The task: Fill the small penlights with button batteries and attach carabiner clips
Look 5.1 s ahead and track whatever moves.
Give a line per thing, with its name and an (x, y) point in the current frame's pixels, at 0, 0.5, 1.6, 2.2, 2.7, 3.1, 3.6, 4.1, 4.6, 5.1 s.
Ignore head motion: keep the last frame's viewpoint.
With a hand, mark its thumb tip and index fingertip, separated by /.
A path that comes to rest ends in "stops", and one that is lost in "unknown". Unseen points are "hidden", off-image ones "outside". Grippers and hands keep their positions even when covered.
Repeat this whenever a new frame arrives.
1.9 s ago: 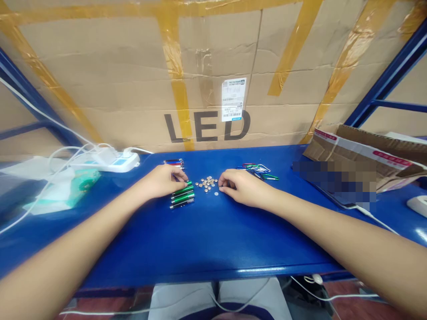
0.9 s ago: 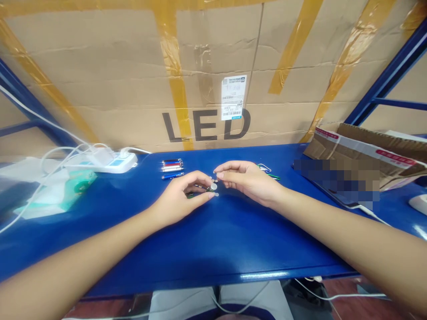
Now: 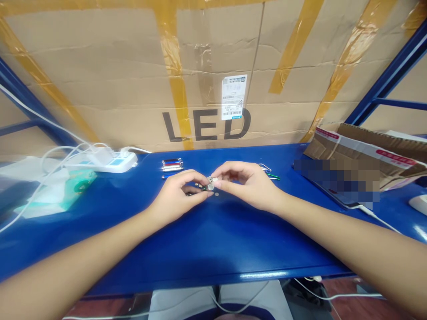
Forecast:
silver button battery: (213, 180) (212, 189) (211, 191) hidden hidden hidden hidden hidden hidden hidden
silver button battery: hidden hidden hidden hidden hidden hidden (220, 187) (217, 176) (216, 176) (214, 181)
right hand: (214, 185)/(212, 179) (213, 195)/(208, 189) (218, 193)/(212, 193) (223, 182)/(217, 179) (222, 184)/(216, 181) (223, 187)/(219, 185) (223, 187)/(221, 187) (220, 178)/(216, 176) (218, 175)/(215, 177) (216, 182)/(211, 178)

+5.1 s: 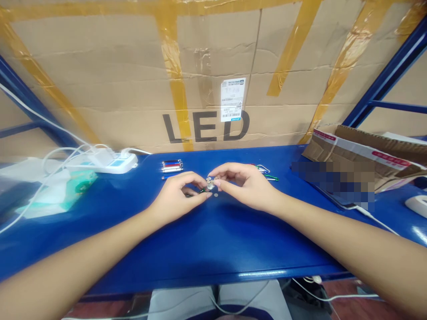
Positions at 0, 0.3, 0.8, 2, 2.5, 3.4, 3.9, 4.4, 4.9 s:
silver button battery: (213, 181) (212, 182) (211, 190) hidden hidden hidden hidden hidden hidden
silver button battery: hidden hidden hidden hidden (218, 184) (210, 187) (210, 188) hidden hidden
right hand: (214, 183)/(210, 178) (213, 184)/(209, 179) (212, 195)/(206, 190) (222, 184)/(216, 182) (221, 184)/(220, 184) (213, 189)/(208, 186) (213, 188)/(211, 187) (233, 174)/(226, 172) (239, 181)/(235, 182)

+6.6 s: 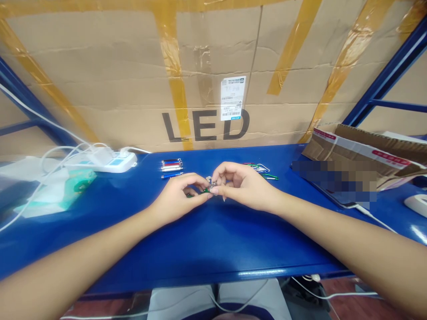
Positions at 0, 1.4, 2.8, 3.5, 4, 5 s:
green penlight: (203, 189) (202, 208) (202, 201) (205, 196) (208, 202) (171, 173)
carabiner clip with end cap: (220, 189) (222, 200) (220, 188) (219, 188) (220, 191) hidden
left hand: (213, 194)/(210, 189) (212, 205)/(213, 215) (214, 199)/(215, 204) (216, 200)/(212, 197) (220, 205)/(215, 204) (173, 172)/(175, 171)
right hand: (210, 192)/(215, 183) (221, 203)/(222, 211) (215, 186)/(229, 203) (212, 183)/(230, 200) (213, 186)/(236, 197) (217, 191)/(204, 181)

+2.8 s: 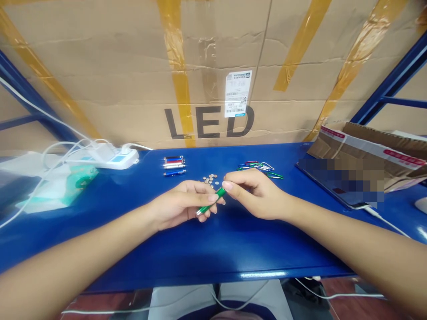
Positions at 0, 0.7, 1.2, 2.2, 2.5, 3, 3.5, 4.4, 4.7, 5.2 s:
green penlight: (211, 201) (213, 196) (217, 203) (174, 170) (175, 169) hidden hidden (175, 169) stops
green penlight: hidden hidden hidden (184, 192) (184, 192) (184, 192) (186, 192) (187, 212) (186, 204) (187, 195)
left hand: (221, 198)/(221, 203) (222, 199)/(218, 196) (226, 205)/(221, 203) (176, 169)/(178, 169) (175, 169)/(178, 167) (189, 185)/(193, 184) (188, 194)/(194, 189) (185, 218)/(196, 214) (186, 209)/(194, 208) (192, 200)/(196, 198)
right hand: (222, 185)/(237, 203) (218, 181)/(237, 199) (220, 184)/(243, 197) (222, 190)/(208, 180) (219, 196)/(204, 182) (221, 194)/(209, 182) (226, 191)/(220, 194) (226, 186)/(220, 188) stops

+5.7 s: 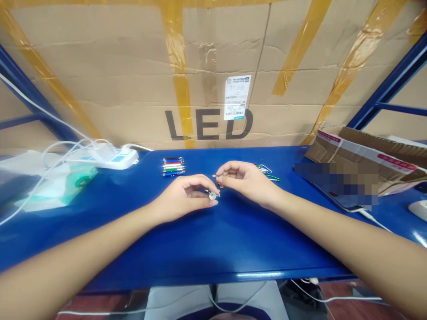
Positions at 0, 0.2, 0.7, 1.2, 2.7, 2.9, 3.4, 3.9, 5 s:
silver button battery: (217, 178) (218, 175) (217, 177) (213, 188) hidden hidden hidden hidden hidden
left hand: (217, 204)/(218, 195) (218, 203)/(218, 194) (216, 198)/(216, 191) (217, 199)/(215, 189) (215, 193)/(211, 186) (214, 192)/(210, 186) (215, 194)/(211, 189) (215, 194)/(212, 189) (216, 194)/(215, 190)
right hand: (216, 179)/(217, 176) (217, 177)/(219, 173) (217, 180)/(217, 176) (215, 192)/(211, 188) (224, 184)/(222, 184) (222, 182)/(220, 182) (215, 187)/(215, 184) (217, 189)/(212, 186) (224, 186)/(220, 184)

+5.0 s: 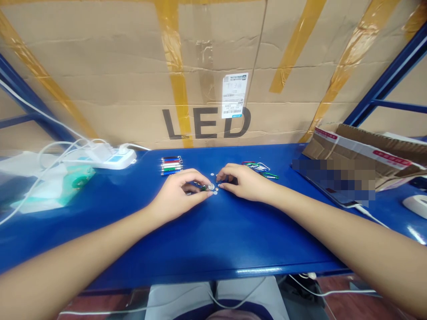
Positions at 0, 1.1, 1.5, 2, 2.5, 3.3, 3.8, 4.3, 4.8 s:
silver button battery: hidden hidden hidden hidden (218, 188) (218, 177) (216, 172) (212, 182) hidden
right hand: (222, 184)/(218, 182) (212, 187)/(212, 178) (216, 192)/(212, 183) (221, 184)/(215, 183) (223, 189)/(219, 190) (220, 180)/(218, 178) (216, 172)/(215, 174) (213, 184)/(211, 182) (217, 170)/(213, 174)

